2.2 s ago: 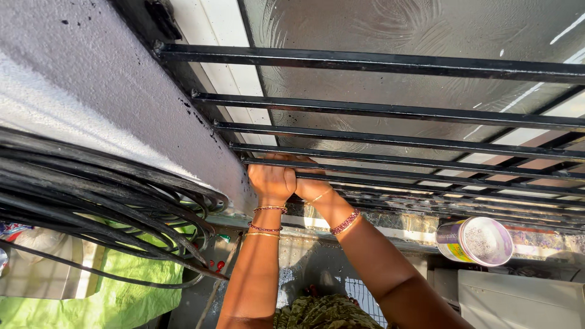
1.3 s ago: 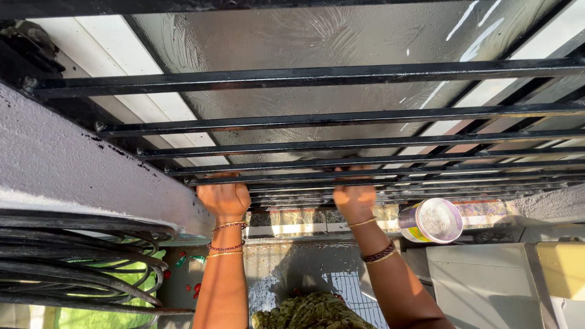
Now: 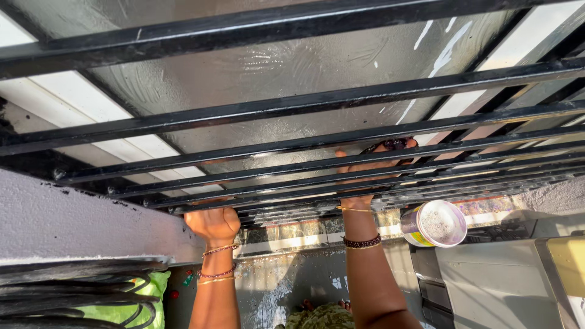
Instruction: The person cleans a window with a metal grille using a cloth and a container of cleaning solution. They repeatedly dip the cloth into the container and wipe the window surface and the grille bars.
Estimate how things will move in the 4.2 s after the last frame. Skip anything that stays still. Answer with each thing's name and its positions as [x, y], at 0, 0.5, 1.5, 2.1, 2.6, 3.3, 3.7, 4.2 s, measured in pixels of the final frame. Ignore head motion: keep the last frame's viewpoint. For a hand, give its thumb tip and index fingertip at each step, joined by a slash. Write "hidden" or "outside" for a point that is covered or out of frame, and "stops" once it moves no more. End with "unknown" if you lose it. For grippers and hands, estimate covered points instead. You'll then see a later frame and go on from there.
dark purple cloth: [391, 144] [402, 157] hidden hidden hidden [353, 179] hidden hidden
left hand: [221, 198]/[223, 185] [219, 198]/[224, 185] [221, 201]/[221, 194] [221, 200]/[220, 192] [217, 199]/[214, 189] [220, 198]/[199, 179] [237, 210]/[222, 196] [258, 262]/[258, 253]
right hand: [337, 153]/[380, 138] [344, 151]/[388, 147] [339, 177]/[340, 172] [225, 204]/[218, 194] [271, 189]/[273, 184] [327, 183]/[339, 171] [273, 193]/[275, 189] [286, 190]/[288, 189]

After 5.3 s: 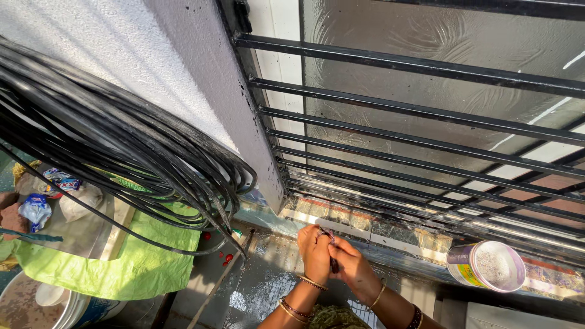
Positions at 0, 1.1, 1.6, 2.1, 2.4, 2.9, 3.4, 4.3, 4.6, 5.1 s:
dark purple cloth: [330, 249] [297, 39] [338, 83] [358, 149] [329, 229] [325, 212] [321, 196] [345, 179] [335, 187] [318, 202]
left hand: [325, 234]/[325, 231] [331, 125]/[302, 105] [316, 133]/[311, 114] [312, 143]/[307, 121] [322, 210]/[329, 205] [312, 201]/[321, 194] [316, 204]/[314, 193] [298, 194]/[296, 180] [297, 195]/[299, 191] [307, 198]/[319, 199]
right hand: [334, 243]/[325, 239] [282, 111]/[279, 47] [318, 113]/[351, 100] [367, 180]/[366, 181] [338, 230]/[333, 221] [338, 229]/[337, 205] [329, 211]/[322, 200] [335, 199]/[340, 189] [319, 190]/[315, 182] [324, 233]/[315, 223]

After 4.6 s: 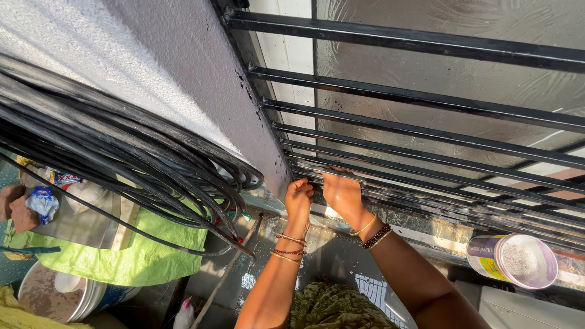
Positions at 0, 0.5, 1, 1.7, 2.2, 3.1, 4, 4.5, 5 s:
dark purple cloth: [345, 178] [327, 194] [370, 197] [434, 202] [438, 222] [444, 254] [460, 241] [466, 235] [454, 241]
left hand: [304, 185]/[306, 180] [315, 190]/[328, 191] [293, 170]/[297, 162] [404, 234]/[400, 213] [299, 190]/[312, 179] [423, 233]/[431, 239] [457, 211]/[438, 204] [464, 211]/[449, 199] [471, 212]/[456, 196]
right hand: [327, 180]/[323, 171] [334, 229]/[324, 219] [298, 180]/[293, 154] [449, 212]/[443, 195] [308, 196]/[300, 177] [454, 257]/[454, 240] [520, 263]/[508, 253] [458, 251]/[457, 232] [454, 276]/[446, 258]

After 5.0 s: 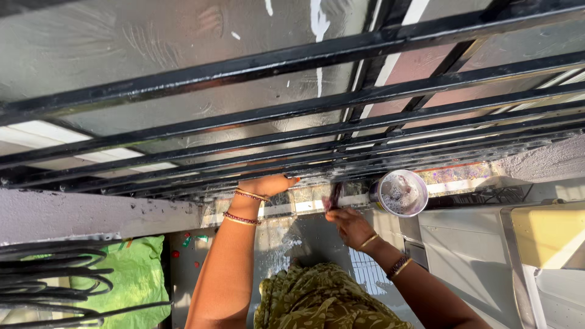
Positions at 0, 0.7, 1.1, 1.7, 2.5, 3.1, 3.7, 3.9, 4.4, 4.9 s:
dark purple cloth: [334, 196] [346, 192] [409, 201] hidden hidden [402, 191] [403, 194] [403, 191] [410, 185] [408, 191]
left hand: [299, 177]/[290, 166] [301, 182]/[292, 171] [305, 181]/[297, 170] [306, 181]/[296, 168] [303, 180]/[293, 166] [302, 179]/[293, 166] [298, 178]/[288, 161] [300, 179]/[290, 163] [300, 177]/[292, 166] [355, 221]/[350, 199]
right hand: [344, 227]/[333, 215] [341, 207]/[344, 201] [428, 208]/[431, 201] [399, 190]/[389, 187] [391, 195]/[387, 186] [407, 197]/[405, 182] [394, 183]/[403, 188] [398, 183]/[406, 191] [397, 178]/[402, 179] [406, 172]/[406, 194]

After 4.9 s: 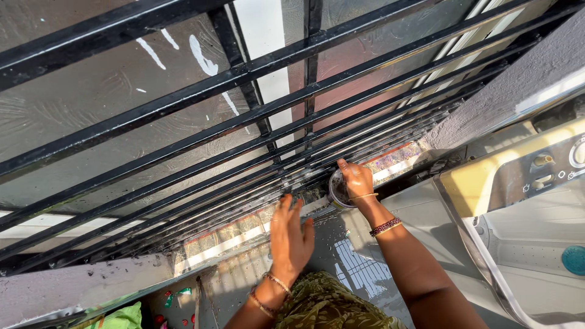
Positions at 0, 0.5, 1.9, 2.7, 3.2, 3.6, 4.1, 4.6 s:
dark purple cloth: [348, 178] [349, 184] hidden [292, 215] [265, 241] [249, 211] [158, 249] [209, 226]
left hand: [306, 220]/[295, 201] [336, 170]/[349, 169] [349, 170]/[357, 172] [273, 221]/[279, 206] [254, 234]/[257, 233] [202, 244]/[197, 237] [131, 280]/[127, 266] [83, 277]/[80, 268]
right hand: [339, 162]/[348, 181] [356, 175]/[353, 169] [353, 155]/[352, 175] [297, 220]/[289, 204] [269, 243]/[266, 229] [262, 217]/[251, 210] [166, 262]/[155, 255] [215, 232]/[204, 230]

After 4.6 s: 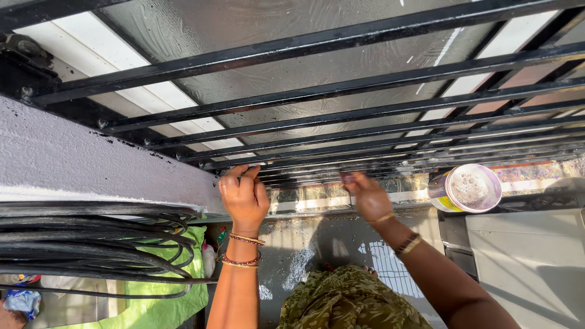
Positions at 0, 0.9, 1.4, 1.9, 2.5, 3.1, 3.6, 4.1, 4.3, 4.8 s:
dark purple cloth: [348, 179] [314, 197] [299, 205] [273, 201] hidden hidden hidden hidden hidden [304, 197]
left hand: [255, 179]/[258, 170] [263, 151]/[260, 155] [261, 150]/[256, 151] [263, 147]/[256, 146] stops
right hand: [352, 187]/[343, 180] [265, 211]/[254, 205] [302, 200]/[304, 199] [285, 211]/[276, 204] [274, 220]/[269, 220] [254, 209]/[253, 200] [258, 207]/[259, 195] [263, 212]/[257, 204] [272, 211]/[266, 204] [301, 215]/[303, 192]

